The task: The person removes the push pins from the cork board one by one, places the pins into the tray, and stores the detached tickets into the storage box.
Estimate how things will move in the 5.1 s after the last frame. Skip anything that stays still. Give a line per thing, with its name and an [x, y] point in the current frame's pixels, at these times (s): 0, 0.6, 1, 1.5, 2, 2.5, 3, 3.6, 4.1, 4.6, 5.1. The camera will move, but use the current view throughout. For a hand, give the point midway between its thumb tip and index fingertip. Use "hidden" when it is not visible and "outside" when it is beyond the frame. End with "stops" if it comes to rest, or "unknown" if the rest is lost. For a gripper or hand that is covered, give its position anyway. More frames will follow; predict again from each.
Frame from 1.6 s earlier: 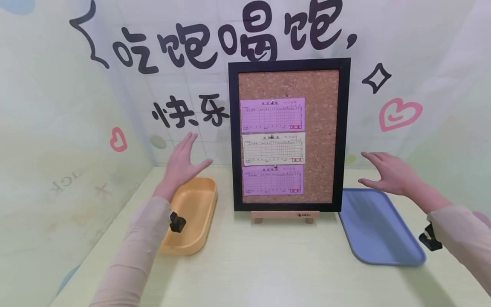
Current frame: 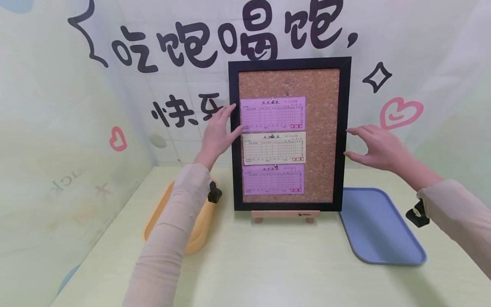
right hand: [340, 144] [320, 137] [309, 131] [293, 125] [281, 112] [270, 105] [268, 102] stops

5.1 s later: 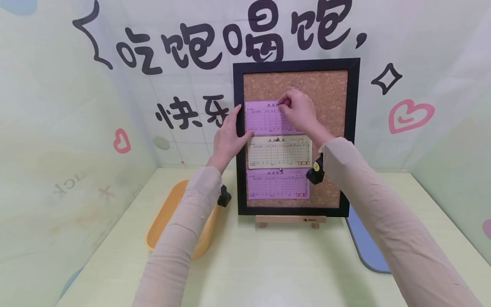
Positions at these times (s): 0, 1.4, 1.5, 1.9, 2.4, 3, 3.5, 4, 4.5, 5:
small dark push pin: [278, 104] [279, 105] [279, 105] [290, 109] [295, 114] stops
left hand: [239, 118] [240, 118] [240, 117] [239, 118] [239, 118] [239, 116] [240, 108] [246, 108] stops
right hand: [273, 104] [274, 104] [275, 105] [284, 108] [288, 115] stops

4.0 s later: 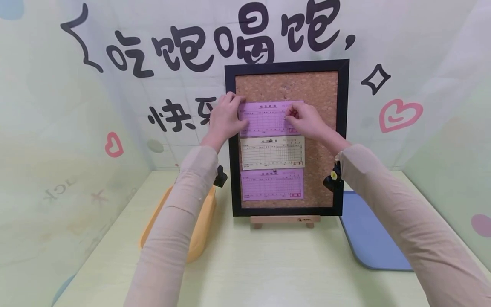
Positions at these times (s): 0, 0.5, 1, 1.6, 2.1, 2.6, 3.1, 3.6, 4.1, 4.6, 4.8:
purple ticket: [271, 119] [271, 119] [271, 120] [272, 120] [265, 126] [249, 138] [220, 159] [198, 177] [187, 198] [184, 207] [181, 209]
small dark push pin: [285, 117] [286, 117] [287, 118] [287, 126] [295, 135] [312, 153] [331, 173] [344, 185] [357, 198] [360, 208] [359, 212]
left hand: [238, 110] [237, 108] [238, 108] [236, 108] [229, 115] [211, 129] [181, 154] [160, 179] [150, 201] [147, 213] [144, 215]
right hand: [280, 117] [280, 118] [281, 119] [282, 126] [290, 137] [306, 153] [325, 173] [338, 185] [351, 197] [354, 208] [354, 211]

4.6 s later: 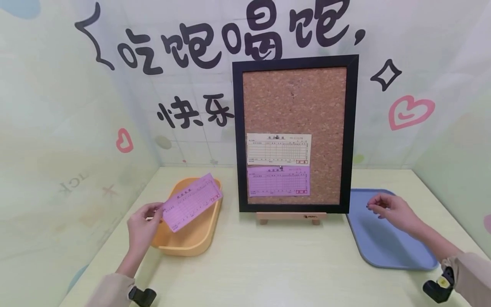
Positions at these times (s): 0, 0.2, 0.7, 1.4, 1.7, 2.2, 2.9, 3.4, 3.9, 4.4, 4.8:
purple ticket: [191, 202] [189, 204] [183, 207] [192, 219] [194, 220] [198, 217] [200, 217] [199, 203] stops
small dark push pin: [367, 206] [367, 210] [366, 214] [362, 218] [362, 220] [364, 224] [363, 228] stops
left hand: [156, 207] [154, 209] [149, 211] [169, 219] [172, 222] [175, 221] [175, 223] [177, 221] [205, 194] [225, 169] [235, 154]
right hand: [361, 206] [361, 209] [360, 212] [355, 217] [356, 219] [358, 224] [357, 228] [358, 223] [353, 211] [337, 197] [324, 187]

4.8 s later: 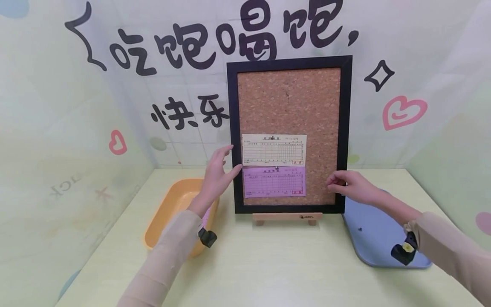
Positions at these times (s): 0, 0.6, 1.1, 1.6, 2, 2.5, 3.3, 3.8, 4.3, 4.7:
small dark push pin: [272, 137] [272, 137] [272, 137] [272, 137] [272, 137] [272, 137] [272, 138] [272, 138] [275, 139] [283, 141]
right hand: [320, 187] [302, 164] [284, 157] [274, 145] [269, 140] [268, 139] [266, 140] [265, 139] [268, 141] [276, 143]

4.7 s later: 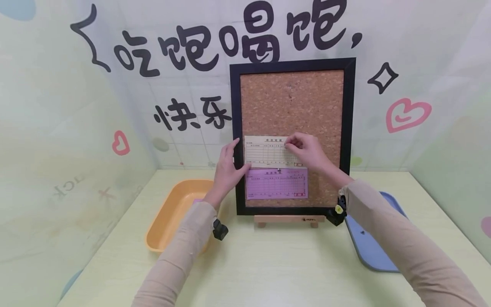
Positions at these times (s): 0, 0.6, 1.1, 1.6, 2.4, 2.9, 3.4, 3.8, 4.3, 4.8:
cream ticket: [276, 152] [276, 152] [276, 152] [276, 152] [276, 152] [276, 152] [276, 152] [266, 153] [250, 155] [228, 166]
small dark push pin: [285, 143] [288, 144] [288, 145] [287, 145] [288, 146] [288, 146] [294, 149] [305, 159] [321, 173] [341, 186]
left hand: [237, 150] [236, 139] [241, 140] [242, 142] [244, 143] [245, 141] [242, 141] [230, 143] [213, 150] [190, 166]
right hand: [278, 144] [281, 146] [281, 146] [281, 146] [281, 146] [281, 147] [287, 151] [299, 160] [315, 174] [333, 187]

